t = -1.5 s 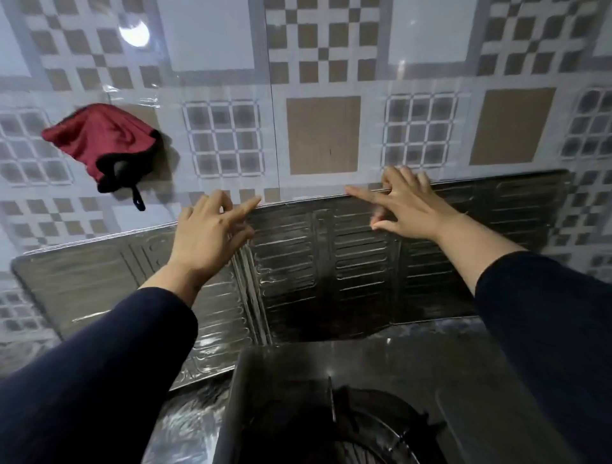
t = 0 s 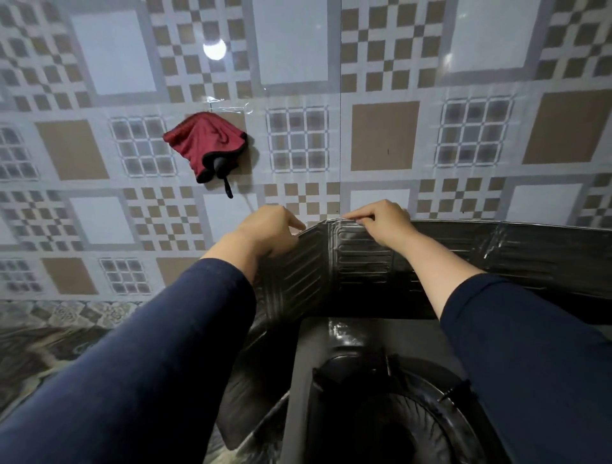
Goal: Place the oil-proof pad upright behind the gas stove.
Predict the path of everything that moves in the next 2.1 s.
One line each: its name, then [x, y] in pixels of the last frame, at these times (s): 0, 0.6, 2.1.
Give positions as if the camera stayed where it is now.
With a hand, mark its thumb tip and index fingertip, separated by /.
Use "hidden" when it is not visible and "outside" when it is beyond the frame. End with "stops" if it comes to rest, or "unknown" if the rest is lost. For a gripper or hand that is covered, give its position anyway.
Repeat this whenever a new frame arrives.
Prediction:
folding silver foil oil-proof splash guard: [402, 273] [377, 280] [411, 276]
left hand: [302, 236]/[306, 223] [291, 252]/[293, 236] [310, 247]/[302, 216]
right hand: [357, 217]/[342, 217] [332, 232]/[317, 222] [350, 273]/[332, 242]

